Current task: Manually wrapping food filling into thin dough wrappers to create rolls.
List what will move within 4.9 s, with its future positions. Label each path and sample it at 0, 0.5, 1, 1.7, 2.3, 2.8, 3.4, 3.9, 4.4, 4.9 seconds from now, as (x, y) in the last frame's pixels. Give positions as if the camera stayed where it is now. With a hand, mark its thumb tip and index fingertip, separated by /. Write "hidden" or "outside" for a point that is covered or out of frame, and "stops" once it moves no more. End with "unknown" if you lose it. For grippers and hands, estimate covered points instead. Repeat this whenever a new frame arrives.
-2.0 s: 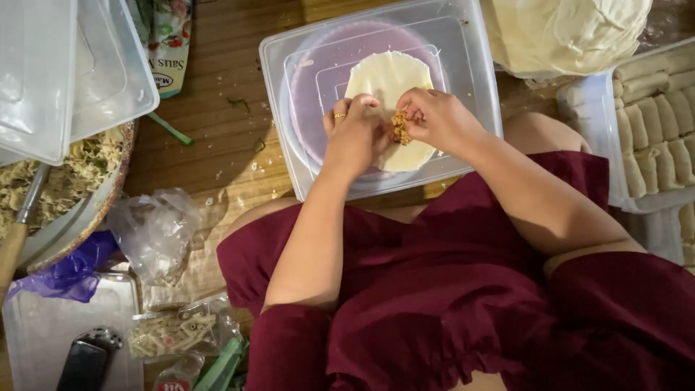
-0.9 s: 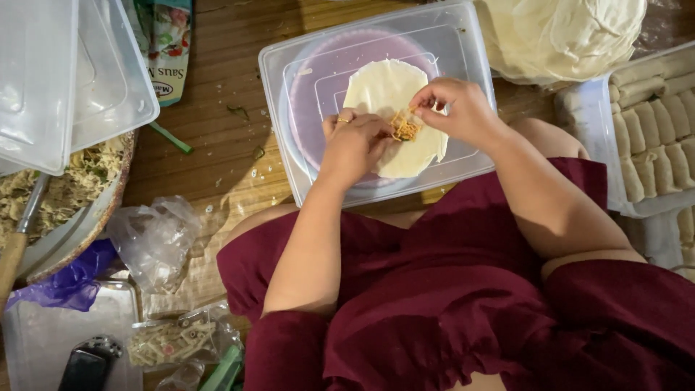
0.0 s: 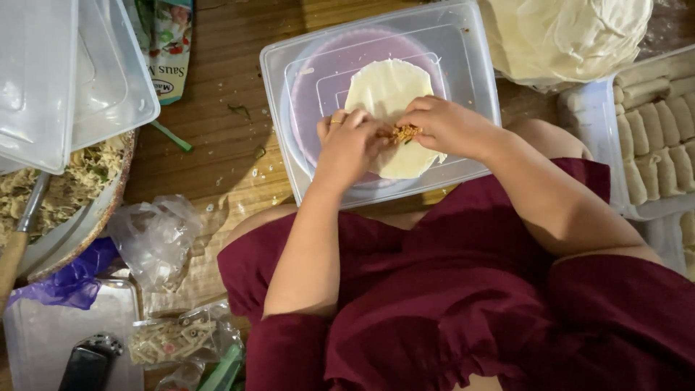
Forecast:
thin pale dough wrapper: (395, 113) (395, 113) (387, 108) (391, 101) (388, 97) (384, 100) (383, 95) (385, 87) (387, 79) (396, 71)
left hand: (387, 146)/(386, 131) (370, 132)/(368, 127) (368, 143)/(358, 142) (373, 136)/(372, 134) (392, 151)/(387, 126) (390, 154)/(381, 120) (383, 131)/(377, 114) (378, 116)/(371, 103) (374, 107)/(376, 83) (377, 91)/(375, 66)
right hand: (419, 138)/(405, 125) (421, 172)/(425, 165) (404, 116)/(406, 112) (438, 104)/(438, 94) (416, 105)/(414, 101) (399, 129)/(396, 107) (406, 124)/(407, 108) (406, 109)/(405, 94) (410, 104)/(391, 80) (413, 78)/(403, 58)

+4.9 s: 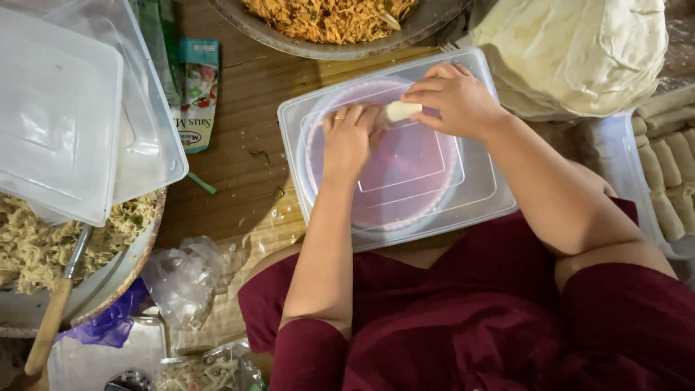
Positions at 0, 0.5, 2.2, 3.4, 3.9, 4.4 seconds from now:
thin pale dough wrapper: (399, 112) (400, 148) hidden hidden hidden hidden
thin pale dough wrapper: hidden hidden hidden hidden (442, 128) (421, 192)
left hand: (383, 130)/(379, 107) (346, 136)/(406, 121) (242, 234)/(268, 221) (261, 230)/(287, 212) (386, 222)/(355, 186) (380, 225)/(390, 227)
right hand: (417, 115)/(407, 97) (415, 135)/(410, 92) outside unknown

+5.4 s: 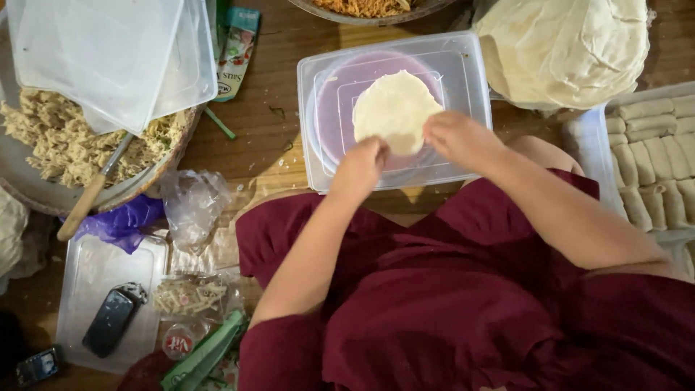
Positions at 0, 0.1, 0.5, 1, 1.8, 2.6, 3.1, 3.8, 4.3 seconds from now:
thin pale dough wrapper: (396, 113) (398, 118) (421, 117) stops
portion of orange shredded filling: hidden hidden hidden hidden outside (423, 124) (425, 131) (427, 128) (420, 135)
left hand: (384, 154)/(385, 153) (390, 171)/(388, 166) (364, 83)/(359, 65) (342, 72)/(340, 62) (347, 74)/(346, 66) (408, 128)/(409, 111) (410, 132)/(406, 122) (411, 139)/(411, 112) (400, 146)/(394, 106)
right hand: (429, 137)/(433, 138) (432, 153)/(433, 149) outside outside outside (423, 126)/(421, 114) (423, 132)/(425, 117) (438, 116)/(438, 105) (433, 37)/(436, 34)

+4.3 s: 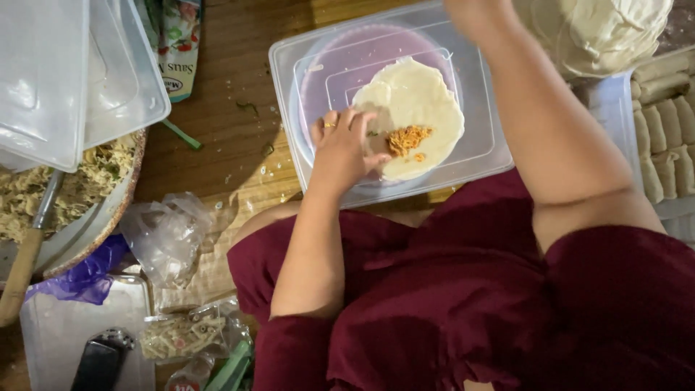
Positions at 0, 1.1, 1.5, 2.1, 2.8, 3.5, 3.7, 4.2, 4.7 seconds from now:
thin pale dough wrapper: (407, 117) (407, 117) (407, 117) (407, 117) (401, 110) (404, 104) (405, 103) (406, 107) (396, 110)
left hand: (383, 162)/(372, 116) (370, 136)/(362, 114) (364, 124)/(357, 109) (391, 175)/(379, 163) (386, 142)/(378, 142) (369, 156)/(363, 154) (375, 150)/(378, 146) (423, 175)/(422, 140) (389, 145)/(384, 135)
right hand: (414, 34)/(417, 31) outside outside (429, 122)/(423, 120) (437, 143)/(439, 139) (408, 153)/(392, 144) (413, 156)/(398, 137) (456, 140)/(457, 139) (428, 148)/(421, 143)

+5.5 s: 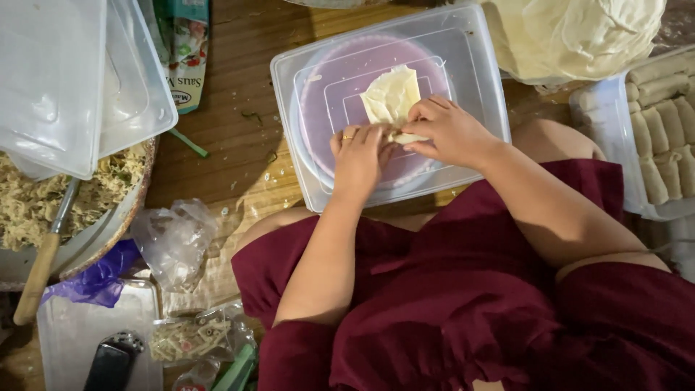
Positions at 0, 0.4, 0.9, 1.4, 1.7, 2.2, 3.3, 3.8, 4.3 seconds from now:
thin pale dough wrapper: (393, 108) (396, 103) (399, 95) (400, 98) (399, 99) (398, 88) (542, 105) hidden hidden
left hand: (396, 150)/(392, 133) (393, 137)/(385, 123) (383, 110)/(382, 95) (390, 122)/(390, 102) (385, 116)/(377, 97) (385, 103)/(381, 79) (491, 206)/(492, 152) unknown
right hand: (408, 149)/(408, 131) (412, 129)/(413, 121) (421, 97)/(411, 94) (417, 110)/(413, 96) (420, 102)/(417, 90) (419, 92)/(413, 70) (571, 118)/(552, 97) unknown

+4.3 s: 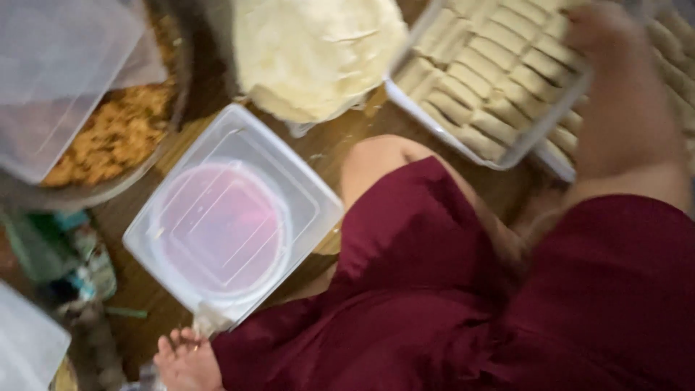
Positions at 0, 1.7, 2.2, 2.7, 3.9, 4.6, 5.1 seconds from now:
thin pale dough wrapper: hidden hidden hidden (86, 243) (167, 287) (199, 274) (200, 276)
left hand: (156, 359)/(162, 340) (127, 353)/(144, 332) (127, 357)/(144, 334) (146, 331)/(108, 327) (182, 309)/(176, 307) (194, 271)/(185, 277) (182, 275)/(169, 278)

